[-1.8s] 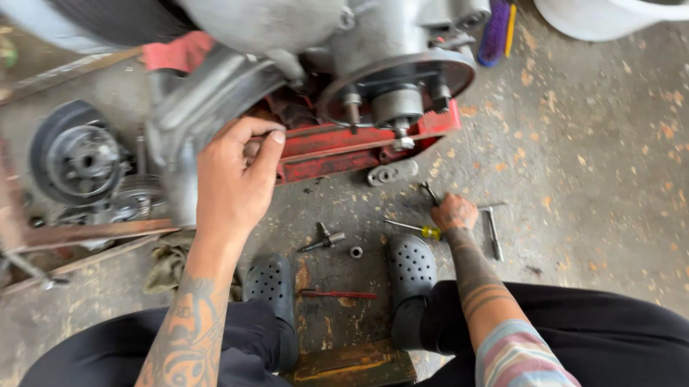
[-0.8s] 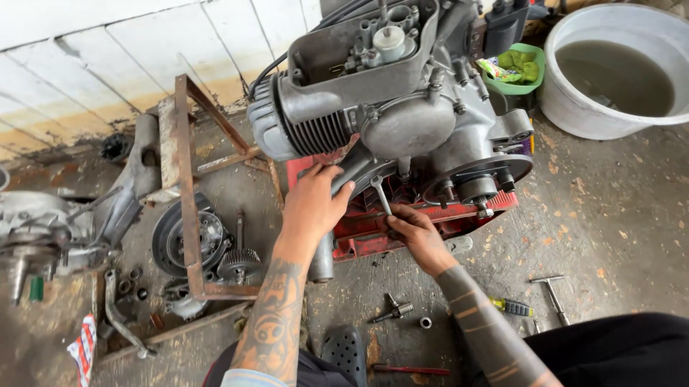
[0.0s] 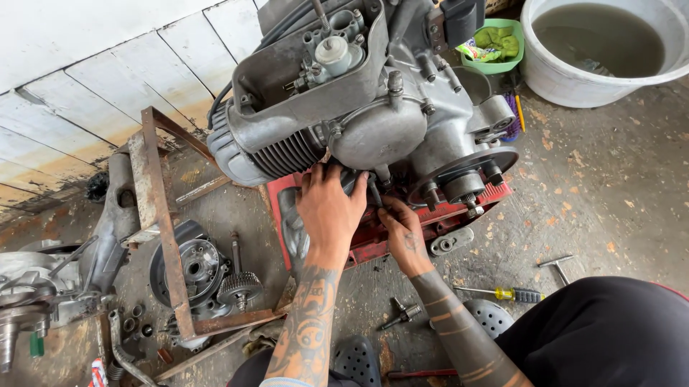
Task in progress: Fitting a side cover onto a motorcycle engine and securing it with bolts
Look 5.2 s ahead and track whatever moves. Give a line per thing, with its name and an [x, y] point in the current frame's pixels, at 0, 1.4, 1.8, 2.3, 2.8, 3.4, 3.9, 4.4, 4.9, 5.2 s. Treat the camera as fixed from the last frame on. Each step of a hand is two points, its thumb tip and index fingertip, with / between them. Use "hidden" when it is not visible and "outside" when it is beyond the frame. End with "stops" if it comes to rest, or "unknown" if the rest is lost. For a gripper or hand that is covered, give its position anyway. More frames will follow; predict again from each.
right hand: [386, 210]/[381, 202] [387, 209]/[384, 195] [373, 210]/[375, 195] [386, 207]/[383, 192] [379, 211]/[379, 195] [366, 209]/[368, 195] [355, 213]/[355, 196] [368, 212]/[367, 203] [366, 206]/[368, 194] [365, 202]/[367, 191]

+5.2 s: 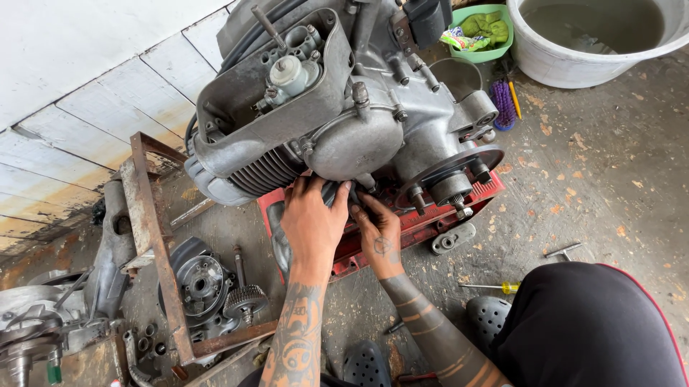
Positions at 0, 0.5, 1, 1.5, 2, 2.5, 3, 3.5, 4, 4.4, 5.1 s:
small steel wrench: [356, 199] [357, 199] hidden hidden hidden [357, 207] [336, 223] [274, 226] [259, 225] [259, 222] [270, 221]
left hand: [349, 186]/[330, 181] [347, 186]/[328, 181] [349, 186]/[330, 181] [349, 188]/[330, 179] [349, 188]/[329, 180] [349, 192]/[329, 185] [337, 217]/[333, 210] [279, 229]/[283, 225] [261, 233]/[262, 225] [262, 231]/[263, 224] [275, 226]/[275, 219]
right hand: [353, 210]/[355, 198] [355, 208]/[358, 192] [350, 209]/[348, 196] [340, 206]/[337, 199] [331, 207]/[333, 197] [356, 210]/[355, 203] [340, 227]/[341, 221] [348, 191]/[354, 187] [356, 181]/[357, 183] [358, 176]/[344, 181] [358, 181]/[352, 188]

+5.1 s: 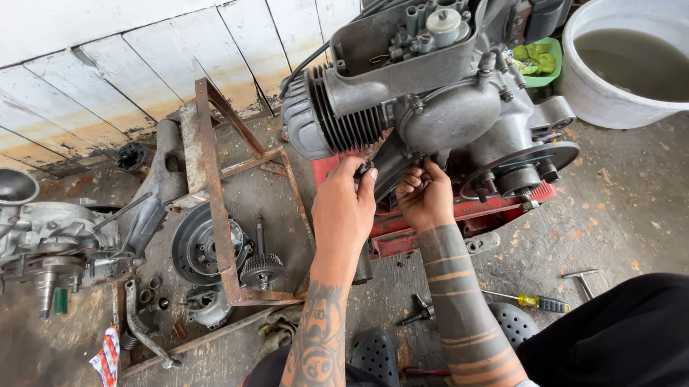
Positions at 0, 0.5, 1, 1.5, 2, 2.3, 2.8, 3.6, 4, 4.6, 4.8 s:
small steel wrench: [363, 171] [366, 167] [372, 173] [417, 206] [435, 191] [428, 190] [422, 189] [399, 179] [409, 192] [423, 186] [419, 185]
left hand: [370, 175]/[365, 171] [372, 173]/[368, 170] [380, 179]/[376, 173] [408, 199]/[399, 186] [400, 215]/[388, 199] [402, 215]/[390, 199] [399, 213]/[388, 198] [377, 196]/[365, 183] [375, 193]/[364, 182] [380, 194]/[368, 183] [381, 194]/[369, 183]
right hand: [428, 158]/[421, 164] [431, 156]/[425, 164] [432, 163]/[424, 165] [416, 213]/[409, 209] [442, 196]/[434, 188] [432, 191]/[425, 185] [428, 188]/[419, 183] [411, 178]/[404, 171] [410, 194]/[406, 185] [428, 187]/[420, 181] [422, 185]/[417, 177]

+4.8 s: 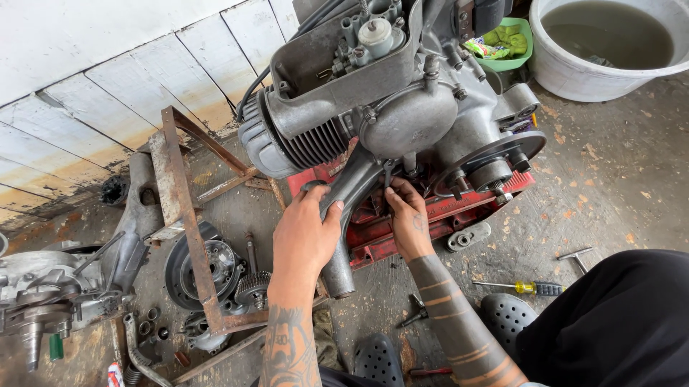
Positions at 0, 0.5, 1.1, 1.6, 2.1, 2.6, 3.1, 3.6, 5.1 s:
small steel wrench: [386, 189] [364, 190] [387, 188] [369, 191] [381, 193] [389, 189] [366, 191] [390, 189] [390, 193]
left hand: [338, 206]/[329, 195] [326, 201]/[318, 193] [327, 200]/[318, 191] [328, 199]/[319, 190] [327, 199]/[319, 190] [364, 225]/[353, 206] [350, 224]/[341, 205] [347, 223]/[337, 206] [341, 221]/[338, 206]
right hand: [389, 188]/[383, 181] [374, 188]/[369, 180] [391, 191]/[385, 183] [380, 186]/[374, 179] [388, 195]/[382, 188] [394, 188]/[387, 182] [378, 186]/[371, 179] [395, 190]/[388, 185] [396, 187]/[389, 183]

